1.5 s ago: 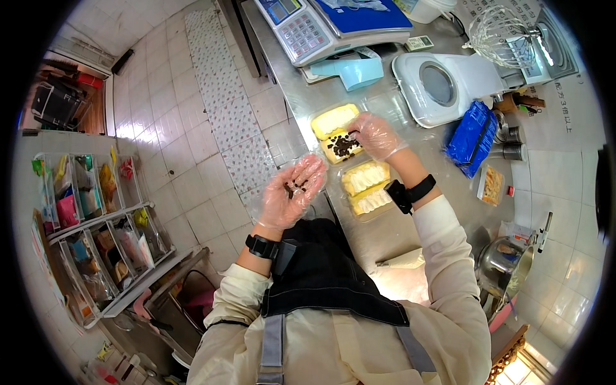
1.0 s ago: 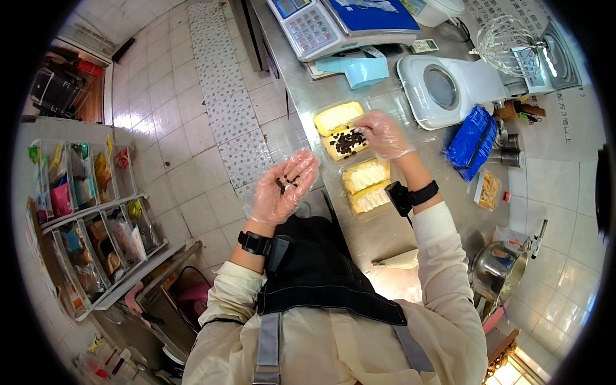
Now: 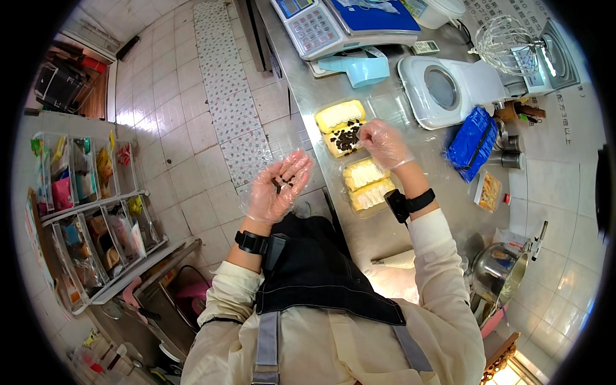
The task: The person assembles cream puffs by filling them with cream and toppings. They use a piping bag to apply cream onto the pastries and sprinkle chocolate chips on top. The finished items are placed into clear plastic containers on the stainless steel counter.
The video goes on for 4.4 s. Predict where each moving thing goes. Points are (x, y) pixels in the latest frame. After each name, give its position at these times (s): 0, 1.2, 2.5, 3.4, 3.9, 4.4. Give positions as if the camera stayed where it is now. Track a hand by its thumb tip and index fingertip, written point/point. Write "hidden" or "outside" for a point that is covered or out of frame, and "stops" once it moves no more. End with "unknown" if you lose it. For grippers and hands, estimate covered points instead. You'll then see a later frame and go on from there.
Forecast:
red-handled knife: hidden hidden outside (418, 365) outside (376, 382)
handful of chocolate chips: hidden (275, 196) (322, 216) (355, 305) (364, 316) (374, 318)
right hand: (366, 141)/(366, 139) (509, 158)/(508, 154) (407, 331)/(417, 330) (411, 363)/(412, 362) (384, 378)/(393, 381) (351, 363)/(363, 366)

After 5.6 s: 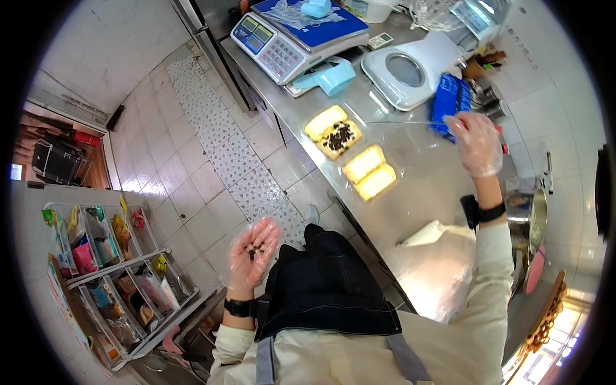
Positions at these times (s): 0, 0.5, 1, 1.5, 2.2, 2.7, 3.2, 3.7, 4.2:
red-handled knife: (433, 123) (390, 96) (388, 99) (382, 99) (384, 100) (383, 98) (395, 101) stops
handful of chocolate chips: (253, 251) (255, 232) (253, 222) (256, 222) (259, 223) (262, 220) (260, 224) stops
left hand: (246, 234)/(264, 223) (242, 219)/(257, 209) (243, 207)/(258, 199) unknown
right hand: (460, 134)/(453, 122) (404, 91)/(396, 87) (403, 92)/(394, 87) (396, 92)/(387, 87) (399, 92)/(390, 88) (396, 92)/(386, 87) (410, 91)/(400, 85) stops

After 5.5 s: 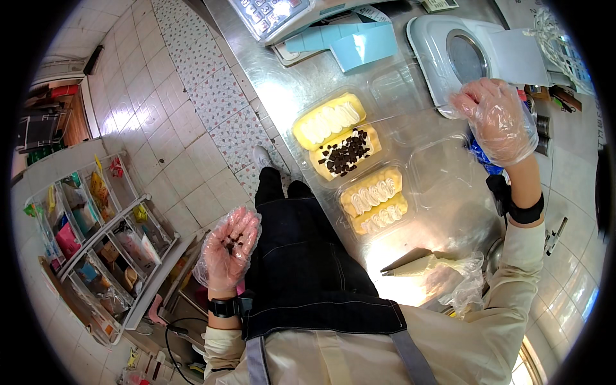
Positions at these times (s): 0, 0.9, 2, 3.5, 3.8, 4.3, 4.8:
red-handled knife: (443, 106) (441, 102) (444, 101) (447, 183) (445, 204) (441, 175) (445, 172)
handful of chocolate chips: hidden (235, 244) (237, 244) (235, 243) (249, 240) stops
right hand: (471, 109)/(463, 103) (474, 103)/(464, 98) (479, 102)/(468, 96) (477, 192)/(474, 185) (473, 214)/(472, 206) (466, 185)/(460, 174) (469, 183)/(459, 167)

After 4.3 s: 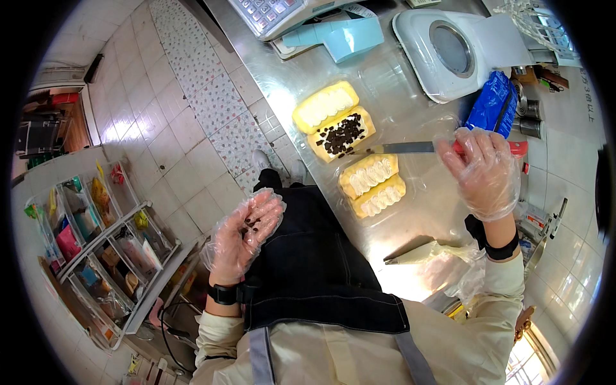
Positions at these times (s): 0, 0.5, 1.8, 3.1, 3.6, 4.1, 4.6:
red-handled knife: (433, 147) (437, 146) (441, 143) (426, 128) (420, 134) (413, 168) (414, 161)
handful of chocolate chips: (251, 225) (251, 224) (252, 224) (285, 201) (296, 196) (297, 195) hidden
left hand: (243, 206)/(267, 196) (246, 203)/(268, 194) (246, 203)/(269, 194) (286, 176)/(310, 178) (297, 172)/(320, 175) (299, 170)/(321, 174) unknown
right hand: (458, 155)/(451, 144) (462, 155)/(450, 138) (467, 153)/(458, 139) (451, 135)/(441, 122) (442, 137)/(433, 129) (452, 173)/(444, 164) (445, 170)/(435, 162)

